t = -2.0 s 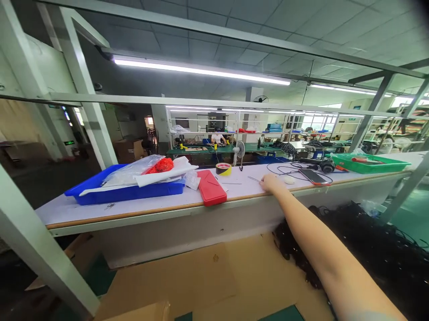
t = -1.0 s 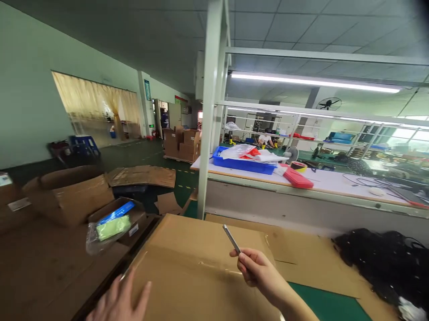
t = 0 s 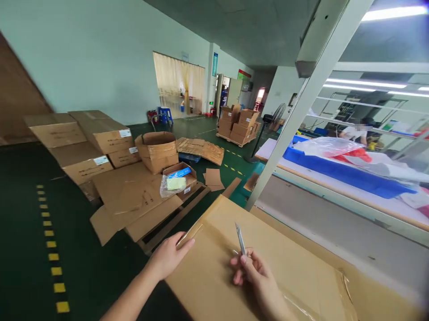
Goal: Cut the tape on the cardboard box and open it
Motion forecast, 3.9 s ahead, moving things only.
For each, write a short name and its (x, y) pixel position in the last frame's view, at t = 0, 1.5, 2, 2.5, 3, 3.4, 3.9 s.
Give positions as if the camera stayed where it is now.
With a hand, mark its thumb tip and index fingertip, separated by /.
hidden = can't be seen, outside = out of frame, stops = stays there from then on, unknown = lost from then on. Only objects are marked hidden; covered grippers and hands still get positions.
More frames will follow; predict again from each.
silver utility knife: (241, 243) (218, 226) (220, 223) (217, 223) (218, 224) (222, 226) (235, 238)
large taped cardboard box: (258, 267) (271, 287) (270, 284) (271, 285) (269, 286) (269, 289) (264, 289)
right hand: (242, 254)/(238, 260) (206, 216)/(208, 219) (206, 218)/(209, 221) (204, 219)/(206, 221) (205, 220)/(207, 223) (208, 221)/(211, 226) (222, 232)/(224, 236)

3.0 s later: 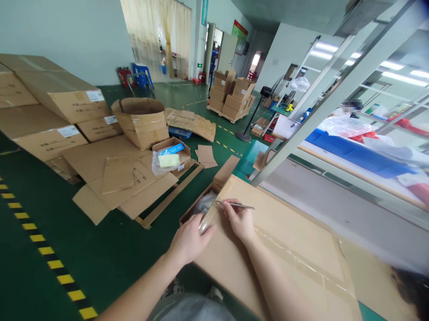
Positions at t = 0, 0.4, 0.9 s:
silver utility knife: (238, 205) (243, 207) (257, 217)
right hand: (225, 202)/(224, 203) (229, 203)/(229, 206) (245, 213)/(242, 216)

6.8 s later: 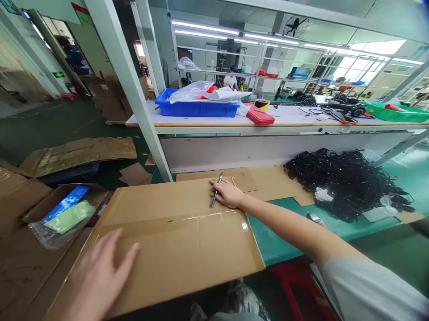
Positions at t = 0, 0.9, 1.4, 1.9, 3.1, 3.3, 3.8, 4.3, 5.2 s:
silver utility knife: (217, 191) (243, 175) (271, 206) (271, 209) (286, 218) (275, 208) (265, 201) (268, 180) (256, 176)
large taped cardboard box: (168, 236) (168, 236) (169, 234) (170, 234) (174, 237) (174, 235) (174, 234) (176, 235) (185, 240)
left hand: (151, 241)/(142, 225) (242, 199)/(237, 211) (239, 199)/(233, 210) (240, 200)/(235, 211) (248, 198)/(239, 210) (245, 198)/(238, 210) (245, 199)/(239, 211) (245, 200)/(240, 211) (248, 201)/(246, 210)
right hand: (212, 195)/(211, 190) (245, 170)/(232, 174) (262, 202)/(259, 207) (261, 203)/(257, 209) (278, 213)/(273, 218) (270, 203)/(265, 208) (260, 198)/(256, 203) (262, 178)/(255, 179) (250, 177)/(247, 173)

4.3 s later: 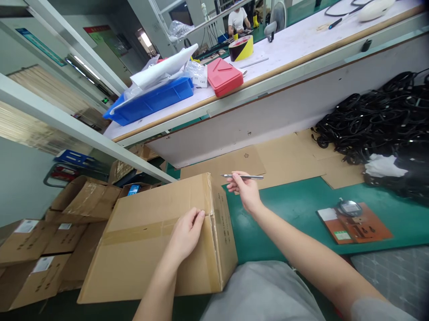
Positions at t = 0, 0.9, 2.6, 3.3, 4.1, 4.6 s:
silver utility knife: (245, 177) (220, 179) (85, 293) (104, 244) (97, 251) (93, 264)
large taped cardboard box: (160, 239) (154, 250) (72, 272) (74, 258) (68, 260) (69, 260)
left hand: (204, 212)/(199, 225) (198, 219)/(202, 226) (76, 303)/(94, 289) (98, 246)/(110, 243) (90, 252)/(102, 254) (87, 264)/(97, 268)
right hand: (233, 177)/(231, 177) (209, 183)/(208, 178) (109, 247)/(124, 254) (123, 237)/(125, 249) stops

